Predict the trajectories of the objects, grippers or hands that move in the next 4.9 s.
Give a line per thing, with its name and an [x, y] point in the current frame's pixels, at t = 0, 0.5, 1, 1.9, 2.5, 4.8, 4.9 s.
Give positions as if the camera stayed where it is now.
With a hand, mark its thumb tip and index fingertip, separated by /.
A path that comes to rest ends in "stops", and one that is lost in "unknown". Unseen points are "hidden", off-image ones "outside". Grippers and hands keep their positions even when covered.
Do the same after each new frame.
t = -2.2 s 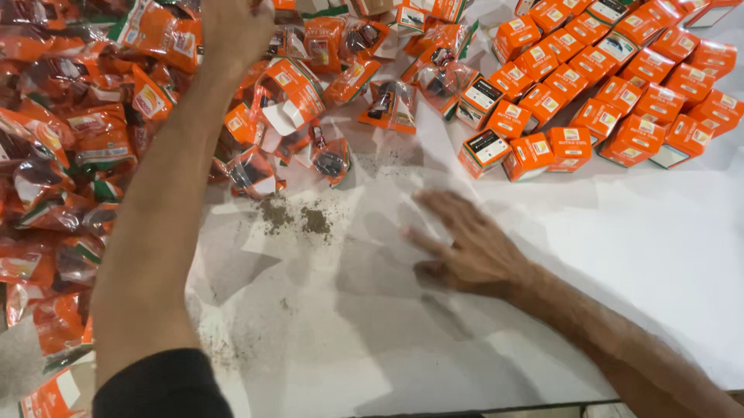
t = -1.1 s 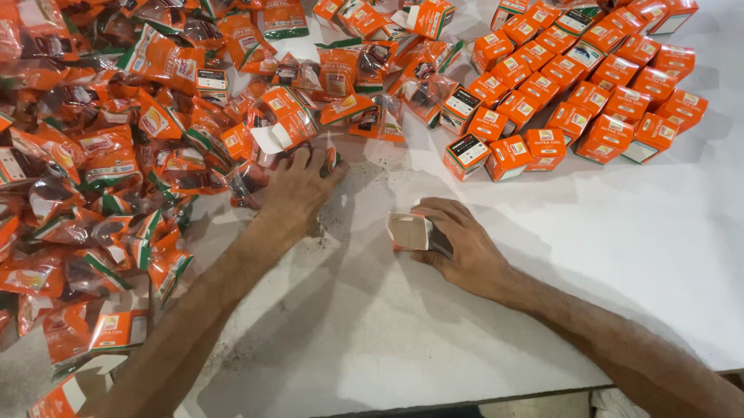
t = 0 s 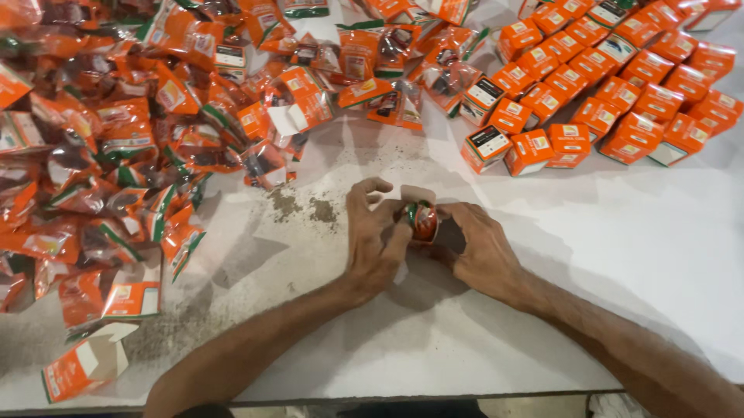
small orange carton: [423, 221] [425, 228] [414, 225] [424, 234] [431, 233] [527, 116] [527, 116]
left hand: [408, 226]/[413, 207] [418, 229]/[421, 209] [414, 218]/[414, 208] [410, 248]/[423, 223] [409, 243]/[411, 230] [448, 133]/[490, 93] [463, 117]/[493, 90]

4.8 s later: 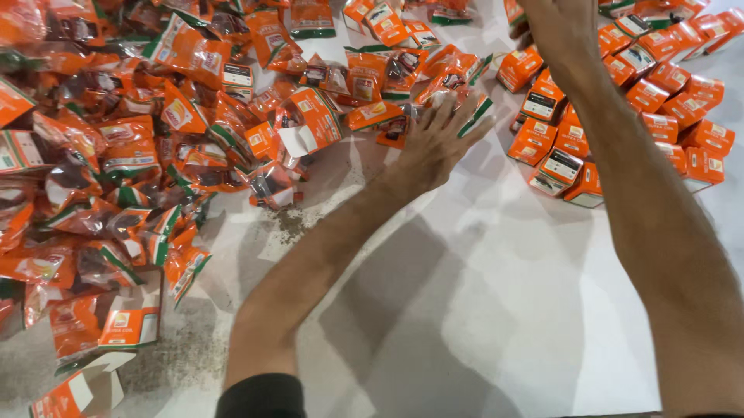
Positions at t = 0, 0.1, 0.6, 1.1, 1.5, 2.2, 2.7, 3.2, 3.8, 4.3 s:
small orange carton: hidden [516, 30] [459, 251] [444, 254] [438, 243] [425, 243] [433, 249] [447, 251] [517, 166] [517, 166]
orange and clear plastic pouch: [457, 108] [460, 105] [414, 178] [428, 280] [443, 258] [423, 246] hidden hidden hidden hidden
left hand: [450, 153]/[491, 115] [463, 137]/[493, 112] [400, 193]/[423, 170] [398, 283]/[401, 282] [423, 266]/[431, 247] [409, 248]/[423, 230] [416, 245]/[423, 224] [422, 265]/[425, 252] [394, 146]/[392, 119] unknown

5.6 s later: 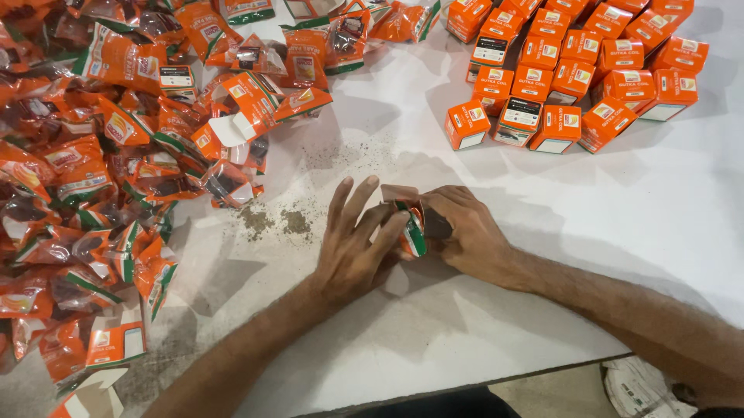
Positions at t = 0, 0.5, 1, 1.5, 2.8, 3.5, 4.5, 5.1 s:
small orange carton: [409, 214] [404, 217] [397, 217] [405, 222] [468, 142] stops
small orange carton: [312, 8] [312, 8] [312, 8] [312, 8] [312, 8] outside [421, 211] [423, 206]
orange and clear plastic pouch: [408, 230] [406, 221] [396, 220] hidden hidden hidden hidden hidden
orange and clear plastic pouch: [306, 57] [306, 57] [306, 57] [306, 57] [306, 57] hidden [291, 65] [404, 218]
left hand: [405, 243]/[405, 214] [401, 213]/[384, 184] [377, 219]/[403, 203] [397, 236]/[409, 209] [348, 127]/[333, 87] [326, 21]/outside [337, 78]/[319, 45] [400, 232]/[406, 215]
right hand: [426, 244]/[418, 205] [419, 244]/[419, 200] [421, 239]/[407, 203] [421, 238]/[421, 210] [422, 221]/[409, 181] [421, 229]/[410, 184] [415, 223]/[408, 182] [421, 226]/[412, 189]

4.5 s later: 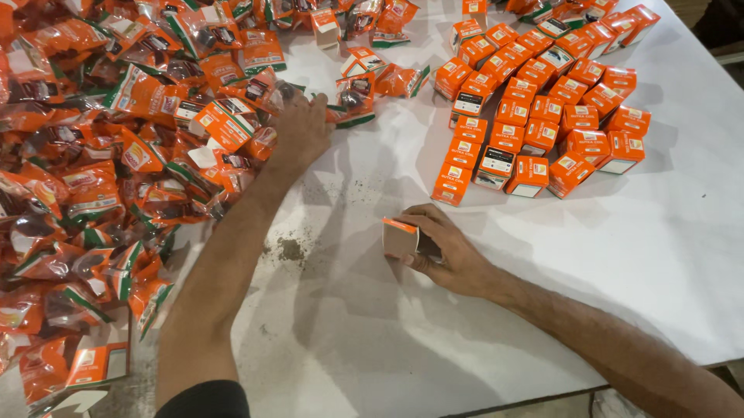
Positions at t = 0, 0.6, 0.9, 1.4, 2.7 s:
small orange carton: [407, 239] [409, 236] [405, 237] [397, 237] [390, 240]
orange and clear plastic pouch: [296, 110] [393, 250] [393, 245] [388, 238] [393, 247]
left hand: [337, 124]/[323, 95] [389, 266]/[394, 248] [403, 264]/[402, 239] [394, 235]/[377, 206] [388, 234]/[392, 228]
right hand: [403, 258]/[398, 219] [409, 261]/[402, 226] [408, 273]/[403, 223] [402, 268]/[403, 222] [407, 265]/[401, 235]

